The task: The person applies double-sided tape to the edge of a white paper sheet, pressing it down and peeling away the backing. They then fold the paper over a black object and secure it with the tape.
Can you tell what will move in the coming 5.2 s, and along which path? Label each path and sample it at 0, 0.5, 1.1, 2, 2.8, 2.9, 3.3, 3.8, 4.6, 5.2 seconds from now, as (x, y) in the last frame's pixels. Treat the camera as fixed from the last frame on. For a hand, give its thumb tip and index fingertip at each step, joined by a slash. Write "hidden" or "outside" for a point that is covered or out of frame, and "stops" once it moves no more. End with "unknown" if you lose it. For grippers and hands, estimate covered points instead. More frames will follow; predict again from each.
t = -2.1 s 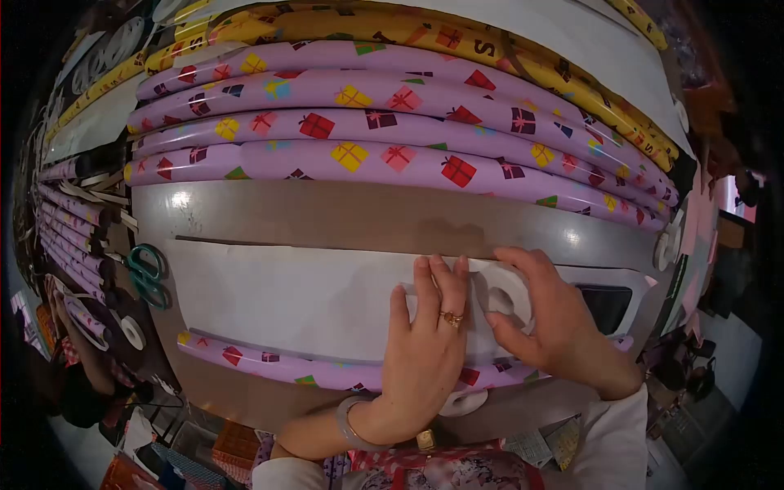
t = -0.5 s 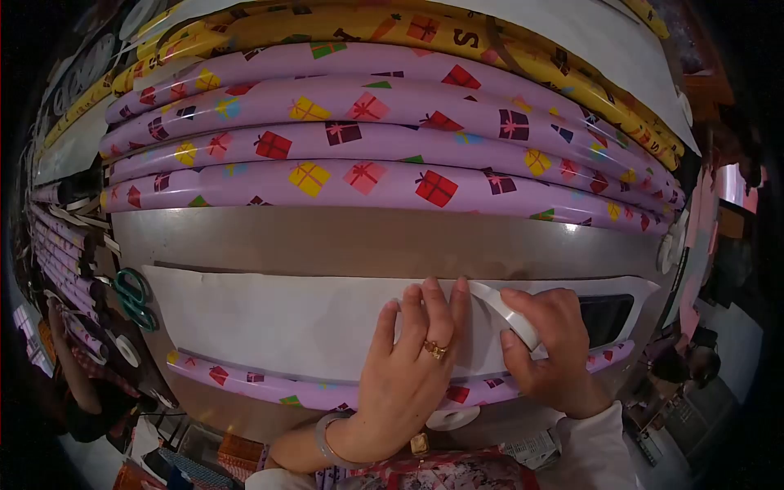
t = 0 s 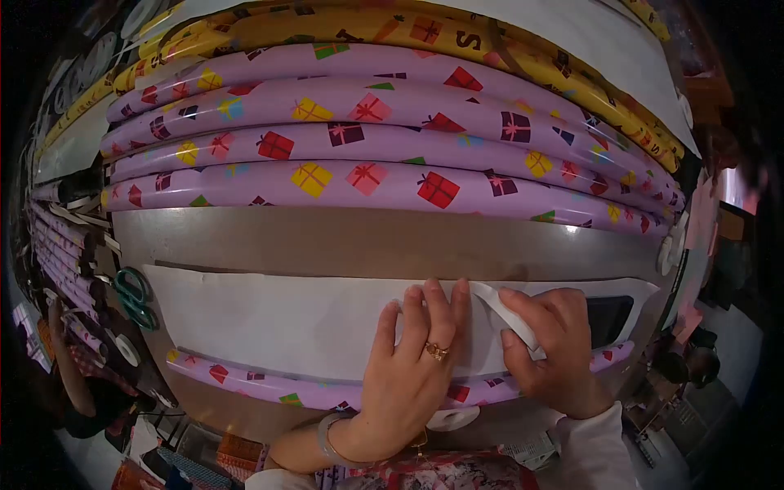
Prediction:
white double-sided tape roll: (521, 325) (517, 326) (517, 325) (526, 322) (529, 322) (528, 322) (529, 321) (535, 320) (541, 318) (548, 320)
left hand: (435, 333)/(456, 285) (446, 333)/(460, 284) (438, 326)/(466, 286) (441, 328)/(471, 284) (471, 330)/(479, 285) (470, 330)/(479, 286) (471, 330)/(487, 289) (471, 328)/(489, 286) stops
right hand: (508, 339)/(502, 294) (507, 350)/(501, 297) (512, 356)/(517, 305) (513, 350)/(521, 297) (512, 343)/(525, 292) (513, 344)/(524, 292) (514, 344)/(528, 291) (520, 337)/(535, 291) (527, 333)/(540, 293) (532, 336)/(541, 284)

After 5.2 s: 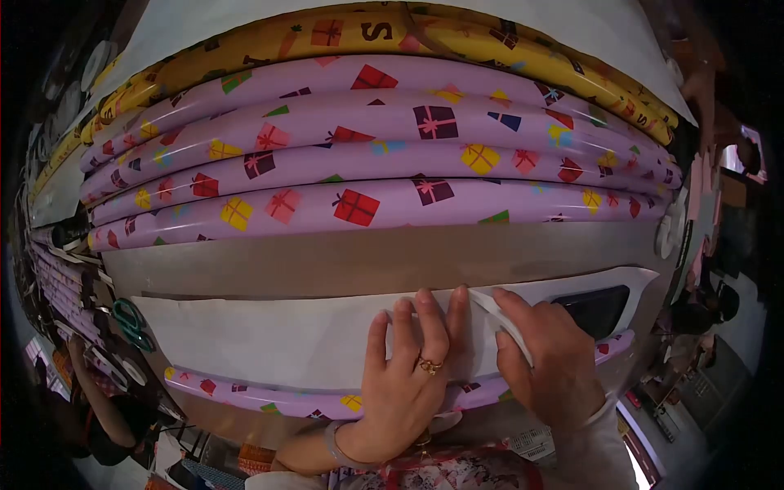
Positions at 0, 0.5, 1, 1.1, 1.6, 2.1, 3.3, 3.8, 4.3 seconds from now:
white double-sided tape roll: (513, 331) (514, 332) (508, 327) (510, 329) (513, 327) (516, 328) (550, 312) (549, 312) (548, 319)
left hand: (433, 339)/(453, 293) (454, 340)/(449, 297) (454, 345)/(448, 295) (456, 344)/(449, 293) (462, 339)/(467, 294) (466, 340)/(469, 295) (458, 338)/(469, 298) (461, 340)/(476, 297) (480, 351)/(483, 296)
right hand: (498, 347)/(503, 292) (505, 344)/(505, 309) (511, 332)/(513, 300) (512, 333)/(514, 301) (514, 332)/(515, 300) (515, 330)/(518, 294) (537, 315)/(542, 284) (536, 314)/(544, 283) (537, 320)/(550, 292)

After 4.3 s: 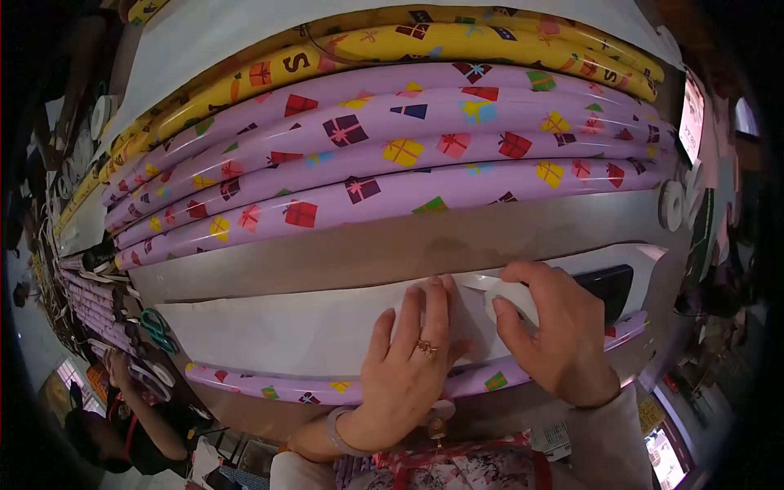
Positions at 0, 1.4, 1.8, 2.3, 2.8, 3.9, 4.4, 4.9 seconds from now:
white double-sided tape roll: (512, 305) (521, 304) (523, 302) (525, 302) (528, 302) (580, 292) (587, 285) (594, 281)
left hand: (456, 340)/(446, 284) (474, 336)/(467, 278) (477, 335)/(467, 277) (482, 337)/(473, 276) (483, 335)/(488, 279) (474, 332)/(485, 274) (479, 344)/(483, 277) (478, 342)/(482, 277)
right hand: (501, 307)/(511, 277) (514, 299)/(520, 265) (519, 294)/(521, 267) (523, 291)/(523, 266) (522, 295)/(527, 263) (580, 295)/(576, 259) (581, 280)/(572, 251) (587, 277)/(575, 258)

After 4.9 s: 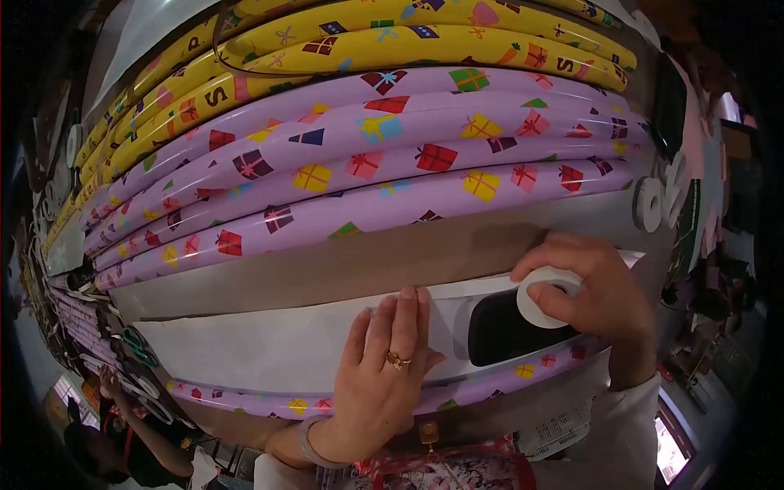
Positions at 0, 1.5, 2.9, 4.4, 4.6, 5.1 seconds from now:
white double-sided tape roll: (550, 296) (547, 267) (539, 257) (563, 281) (564, 298) (557, 307)
black smartphone: (514, 328) (514, 328) (529, 345) (522, 340) stops
right hand: (538, 295)/(525, 274) (552, 267)/(532, 243) (556, 348)/(564, 310) (571, 290)/(581, 265) (567, 303)/(577, 283) (565, 321)/(569, 296)

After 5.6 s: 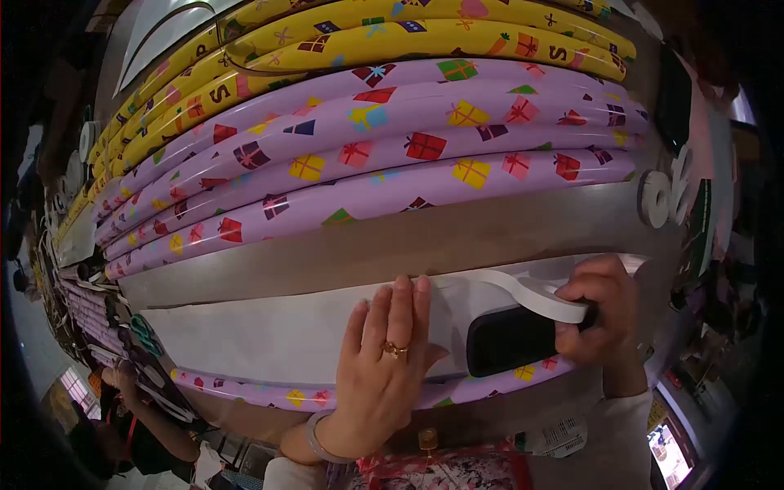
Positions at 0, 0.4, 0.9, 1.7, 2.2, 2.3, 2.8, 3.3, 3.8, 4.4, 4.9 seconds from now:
white double-sided tape roll: (551, 301) (549, 299) (548, 297) (550, 291) (552, 290) (550, 291) (550, 294) (555, 289) (563, 286) (572, 278) (585, 276)
left hand: (433, 353)/(421, 281) (436, 350)/(424, 282) (450, 349)/(433, 284) (466, 349)/(461, 288) (496, 343)/(489, 276) (506, 344)/(490, 276) (518, 349)/(491, 277) (516, 350)/(494, 275) (516, 348)/(506, 274) (512, 346)/(508, 272) (514, 344)/(515, 271)
right hand: (562, 318)/(563, 289) (559, 316)/(560, 287) (559, 311)/(561, 287) (559, 308)/(562, 283) (558, 310)/(560, 282) (558, 309)/(560, 283) (560, 312)/(556, 287) (564, 313)/(559, 283) (571, 305)/(564, 270) (580, 291)/(589, 263) (591, 294)/(602, 264)

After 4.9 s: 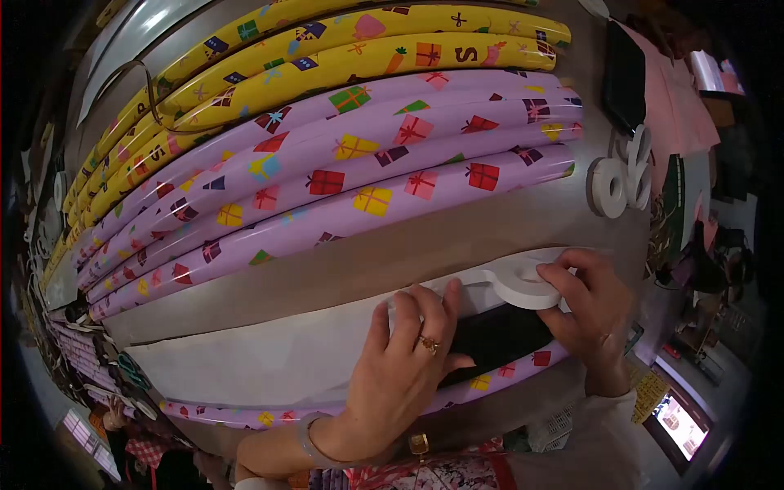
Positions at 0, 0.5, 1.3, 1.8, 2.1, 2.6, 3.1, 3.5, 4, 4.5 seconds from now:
white double-sided tape roll: (527, 283) (527, 280) (535, 274) (541, 273) (541, 273) (542, 275) (545, 275) (544, 275) (549, 270) (550, 271)
left hand: (460, 357)/(447, 286) (478, 350)/(463, 282) (484, 351)/(469, 277) (482, 348)/(476, 277) (482, 348)/(477, 276) (485, 345)/(486, 277) (491, 341)/(488, 274) (496, 340)/(495, 269) (500, 338)/(499, 263) (511, 339)/(502, 264)
right hand: (540, 299)/(544, 270) (536, 298)/(539, 262) (542, 288)/(551, 259) (549, 288)/(557, 260) (548, 290)/(558, 260) (550, 289)/(561, 264) (553, 290)/(564, 262) (550, 290)/(562, 264) (558, 295)/(568, 264) (560, 294)/(564, 261)

